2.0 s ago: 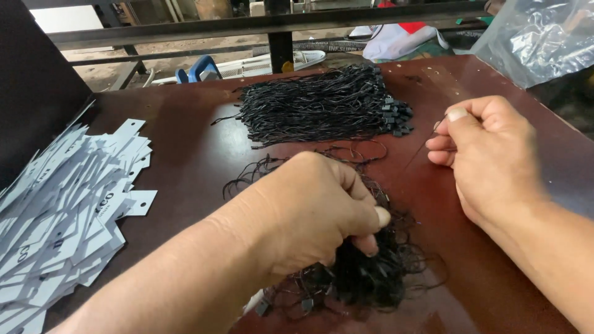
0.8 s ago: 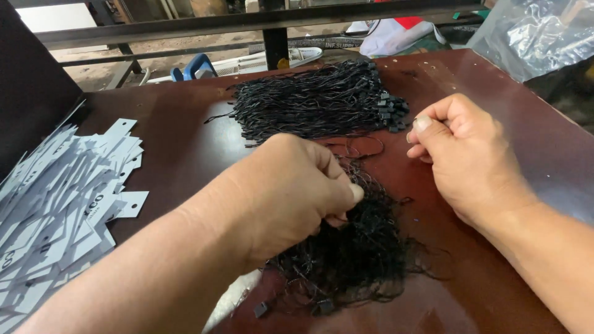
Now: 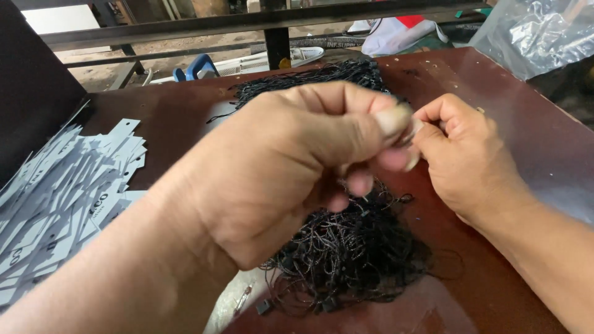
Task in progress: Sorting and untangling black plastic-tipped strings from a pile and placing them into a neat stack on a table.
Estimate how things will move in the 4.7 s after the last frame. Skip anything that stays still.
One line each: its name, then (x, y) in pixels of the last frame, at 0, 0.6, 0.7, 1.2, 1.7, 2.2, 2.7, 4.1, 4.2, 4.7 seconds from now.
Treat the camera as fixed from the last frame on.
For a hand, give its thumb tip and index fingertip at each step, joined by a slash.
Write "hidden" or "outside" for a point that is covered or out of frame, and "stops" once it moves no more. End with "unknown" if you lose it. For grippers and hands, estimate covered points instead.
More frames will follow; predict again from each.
tangled pile of black strings: (342, 246) (342, 246) (342, 246) (342, 246) (342, 246) (342, 246) (342, 246) (339, 232) (337, 232) (344, 228)
black plastic-tipped string: (408, 137) (345, 127) (339, 131) (323, 112) (321, 103) (322, 104) hidden hidden hidden hidden
left hand: (395, 123)/(393, 138) (262, 144)/(256, 157) (241, 147)/(248, 162) (237, 123)/(243, 132) (248, 110)/(249, 119) (252, 113)/(255, 122) (238, 101)/(242, 107) (325, 199)/(299, 201) (324, 197)/(298, 202) (323, 194)/(297, 200)
right hand: (415, 128)/(415, 136) (429, 116)/(426, 122) (427, 116)/(424, 124) (412, 107)/(405, 113) (398, 89)/(396, 91) (396, 89)/(393, 91) (415, 83)/(401, 80) (372, 213)/(401, 222) (377, 200)/(395, 208) (396, 178)/(395, 187)

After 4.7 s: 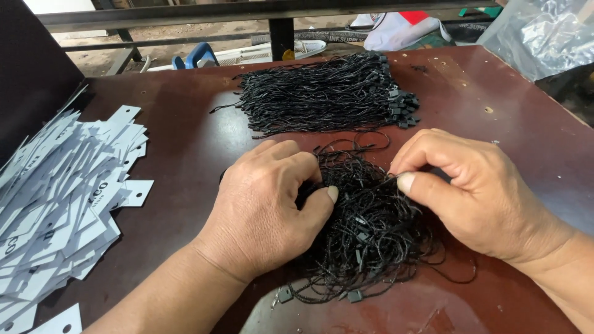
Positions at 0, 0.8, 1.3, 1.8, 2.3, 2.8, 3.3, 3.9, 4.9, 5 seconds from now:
tangled pile of black strings: (353, 225) (346, 216) (343, 217) (349, 214) (335, 234) (339, 218) stops
black plastic-tipped string: hidden hidden hidden (318, 146) (314, 159) (313, 151) (350, 124) (370, 142) (334, 137) (334, 137)
left hand: (330, 189)/(303, 194) (288, 146)/(293, 155) (294, 169)/(294, 173) (295, 149)/(299, 153) (305, 153)/(309, 145) (309, 150)/(311, 147) (350, 146)/(354, 147) (310, 169)/(298, 177) (249, 137)/(251, 155) (248, 138)/(251, 155)
right hand: (404, 175)/(403, 185) (419, 203)/(407, 194) (454, 170)/(407, 158) (478, 123)/(440, 128) (312, 171)/(314, 164) (318, 166)/(331, 167) (366, 100)/(367, 105) (427, 127)/(434, 126) (415, 140)/(412, 135) (414, 138)/(414, 138)

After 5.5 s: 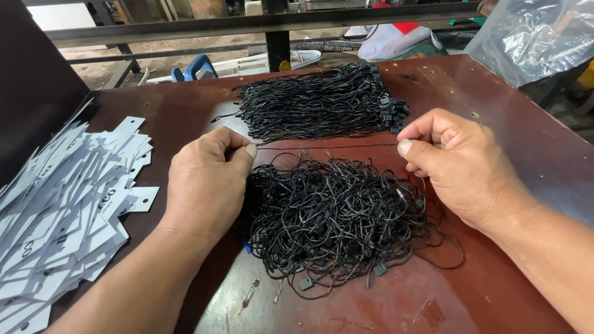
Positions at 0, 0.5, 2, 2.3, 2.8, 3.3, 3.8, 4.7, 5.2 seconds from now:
tangled pile of black strings: (334, 219) (334, 219) (334, 219) (334, 219) (334, 219) (353, 220) (370, 225) (347, 236) (330, 207)
black plastic-tipped string: (328, 147) (327, 149) (331, 134) (330, 101) (324, 109) hidden hidden hidden hidden
black plastic-tipped string: hidden hidden hidden hidden hidden (388, 187) (410, 159) (410, 96) (420, 107)
left hand: (248, 146)/(251, 164) (248, 149)/(251, 162) (245, 135)/(240, 156) (237, 119)/(249, 128) (248, 118)/(251, 129) (322, 192)/(305, 188) (371, 152)/(343, 105) (373, 166)/(363, 179) (308, 169)/(309, 181)
right hand: (405, 145)/(402, 147) (403, 147)/(402, 149) (422, 127)/(419, 128) (419, 84)/(415, 87) (399, 94)/(394, 97) (397, 189)/(395, 194) (422, 140)/(398, 120) (448, 36)/(453, 29) (455, 71)/(459, 67)

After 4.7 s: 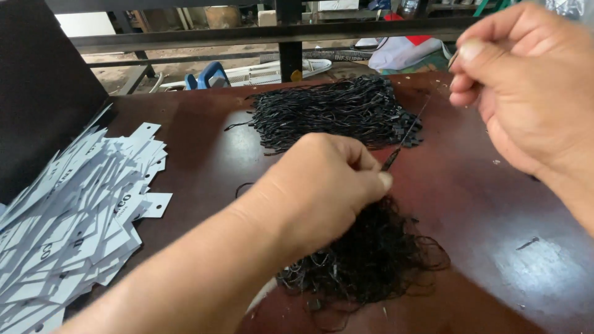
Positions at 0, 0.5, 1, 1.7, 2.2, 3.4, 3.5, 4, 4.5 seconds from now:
tangled pile of black strings: (357, 249) (340, 218) (368, 218) (357, 250) stops
black plastic-tipped string: (422, 109) (431, 120) (453, 68) (416, 120) (402, 117) (455, 116) (447, 111) (439, 112) (394, 138)
left hand: (384, 178)/(374, 191) (318, 179)/(319, 191) (366, 186)/(373, 181) (383, 83)/(382, 103) (378, 168)/(374, 163) (412, 164)/(386, 127) (429, 174)/(413, 166) (431, 147)/(423, 158) (385, 142)/(389, 152)
right hand: (461, 52)/(467, 45) (468, 86)/(472, 82) outside (424, 135)/(414, 132) (433, 72)/(426, 66) (469, 38)/(470, 29) (462, 18)/(472, 5) (451, 37)/(457, 31) (419, 134)/(398, 133)

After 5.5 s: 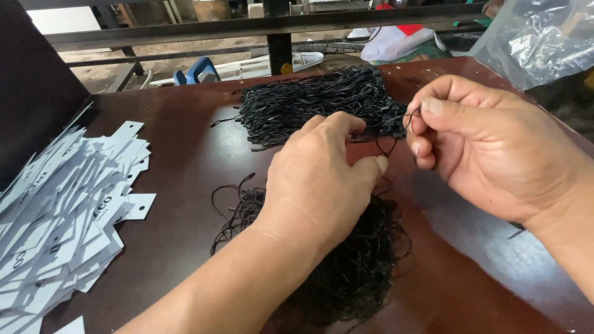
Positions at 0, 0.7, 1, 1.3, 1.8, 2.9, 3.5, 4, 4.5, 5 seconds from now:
black plastic-tipped string: (405, 128) (389, 137) (362, 154) (370, 153) (370, 157) (370, 155) (390, 127) (398, 140) (371, 152) (370, 153)
left hand: (378, 161)/(359, 132) (367, 145)/(368, 157) (355, 129)/(357, 141) (363, 135)/(370, 145) (336, 157)/(348, 167) (348, 143)/(359, 149) (297, 133)/(314, 131) (383, 168)/(384, 160) (354, 155)/(363, 142) (352, 145)/(360, 130)
right hand: (424, 111)/(420, 111) (424, 130)/(424, 130) (410, 143)/(404, 130) (379, 139)/(378, 153) (384, 156)/(387, 167) (374, 145)/(375, 155) (435, 120)/(443, 132) (426, 110)/(420, 117) (381, 148)/(370, 143) (385, 147)/(380, 144)

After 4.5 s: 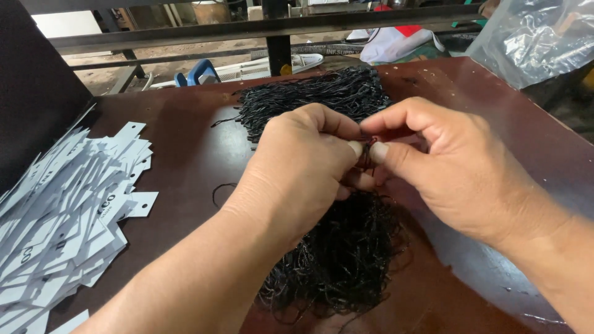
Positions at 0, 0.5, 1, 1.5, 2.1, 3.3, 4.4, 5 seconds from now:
black plastic-tipped string: (368, 150) (366, 151) (386, 145) (370, 152) (346, 108) (376, 140) (414, 119) (405, 131)
left hand: (351, 153)/(360, 140) (349, 143)/(357, 129) (328, 158)/(359, 153) (364, 117)/(377, 106) (277, 32)/(284, 14) (378, 162)/(381, 149) (420, 145)/(416, 145) (386, 152)/(378, 166)
right hand: (378, 147)/(367, 141) (382, 145)/(377, 143) (411, 123)/(407, 127) (372, 150)/(362, 142) (382, 186)/(371, 191) (356, 122)/(330, 121) (404, 99)/(371, 95) (441, 115)/(419, 107)

